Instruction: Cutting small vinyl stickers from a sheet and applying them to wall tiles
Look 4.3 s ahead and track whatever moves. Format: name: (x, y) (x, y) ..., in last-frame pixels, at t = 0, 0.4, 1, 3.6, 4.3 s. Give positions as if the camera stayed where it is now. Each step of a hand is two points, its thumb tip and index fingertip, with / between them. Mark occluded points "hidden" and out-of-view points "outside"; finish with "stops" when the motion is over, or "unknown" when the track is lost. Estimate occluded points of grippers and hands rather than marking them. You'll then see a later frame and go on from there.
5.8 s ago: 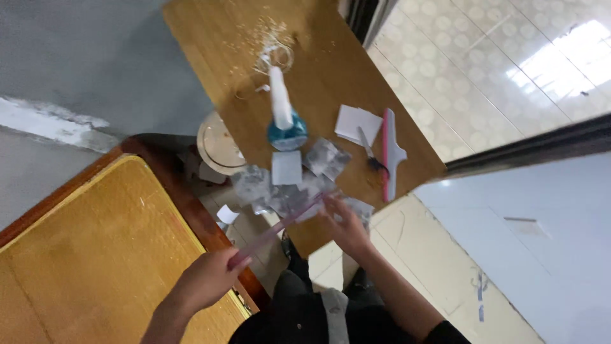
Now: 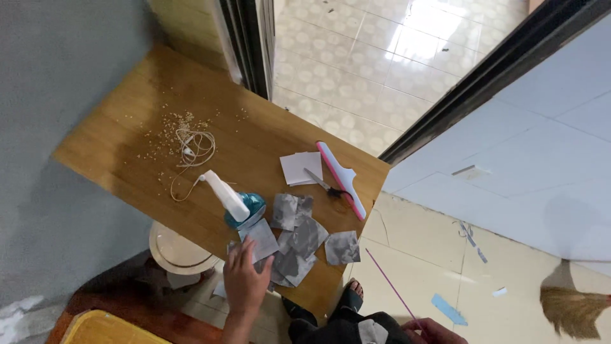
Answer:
pink transparent ruler: hidden (397, 295) (381, 296) hidden outside
left hand: (272, 259)/(256, 241) (275, 253)/(263, 238) (257, 254)/(251, 259) outside outside

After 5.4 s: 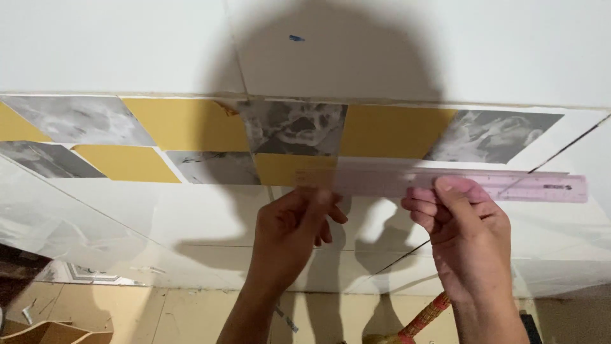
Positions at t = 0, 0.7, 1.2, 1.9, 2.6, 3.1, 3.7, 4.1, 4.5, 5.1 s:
pink transparent ruler: (441, 183) (430, 184) (396, 217) (417, 194) (419, 200) (430, 190) (432, 208) (380, 161) (435, 195) (385, 158)
left hand: (331, 200)/(341, 209) (316, 176)/(329, 201) (315, 210)/(326, 233) (319, 187)/(334, 203) (316, 198)/(329, 210) (323, 188)/(339, 216) (306, 263)/(313, 282) (346, 184)/(271, 148) (344, 179)/(274, 144) (302, 193)/(236, 163)
right hand: (440, 185)/(438, 186) (423, 184)/(414, 188) (394, 218)/(388, 219) (411, 197)/(404, 197) (404, 202)/(393, 204) (420, 193)/(414, 201) (378, 230)/(374, 225) (355, 201)/(358, 204) (393, 215)/(397, 226) (353, 198)/(351, 193)

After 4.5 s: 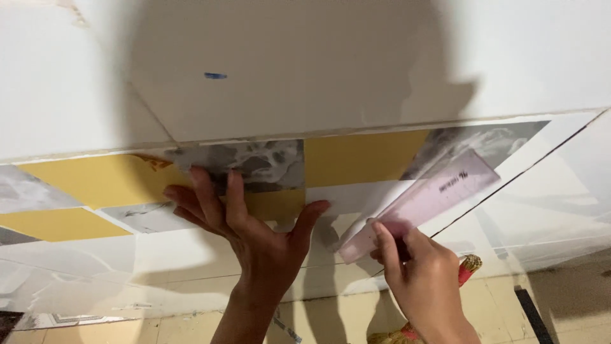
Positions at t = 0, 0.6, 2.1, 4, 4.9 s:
pink transparent ruler: (420, 205) (362, 173) (381, 145) (402, 209) (350, 199)
left hand: (320, 202)/(234, 177) (275, 222)/(194, 203) (288, 236)/(211, 200) unknown
right hand: (378, 232)/(384, 243) (333, 220)/(330, 214) (326, 200)/(335, 205) (365, 236)/(364, 236) (334, 229)/(331, 229)

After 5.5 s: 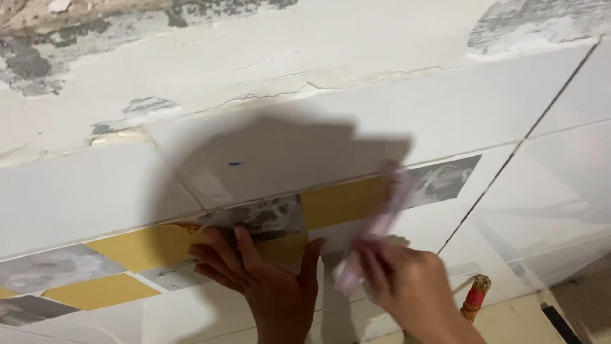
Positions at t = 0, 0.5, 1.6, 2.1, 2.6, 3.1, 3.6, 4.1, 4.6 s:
pink transparent ruler: (376, 227) (372, 231) (418, 230) (441, 244) (431, 227) (438, 215) stops
left hand: (320, 244)/(237, 233) (325, 245)/(247, 232) (313, 248)/(252, 227) (315, 256)/(258, 230) (330, 258)/(292, 264) (332, 245)/(341, 261) stops
right hand: (364, 254)/(362, 256) (359, 261)/(359, 251) (389, 261)/(388, 255) (410, 269)/(408, 268) (435, 232)/(432, 229) (432, 220)/(432, 218) (435, 224)/(435, 220) (433, 225)/(435, 222) (433, 227)/(432, 226)

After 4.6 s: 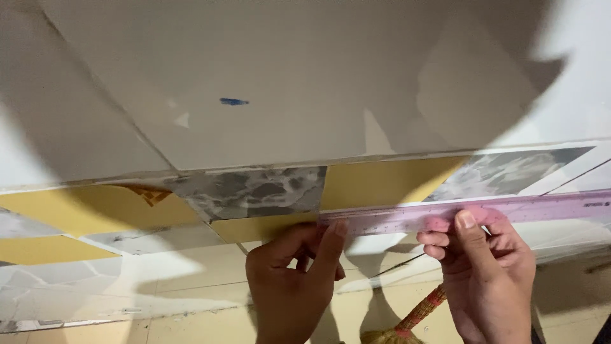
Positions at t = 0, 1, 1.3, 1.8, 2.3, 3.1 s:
pink transparent ruler: (472, 213) (462, 222) (463, 222) (462, 221) (464, 222) (492, 269)
left hand: (341, 227)/(345, 241) (337, 233)/(340, 250) (338, 233)/(341, 248) (337, 233)/(341, 250) (338, 234)/(340, 248) (338, 294)/(339, 318)
right hand: (459, 219)/(458, 217) (447, 226)/(447, 222) (448, 226)/(447, 223) (448, 227)/(447, 222) (447, 226)/(447, 221) (443, 281)/(436, 263)

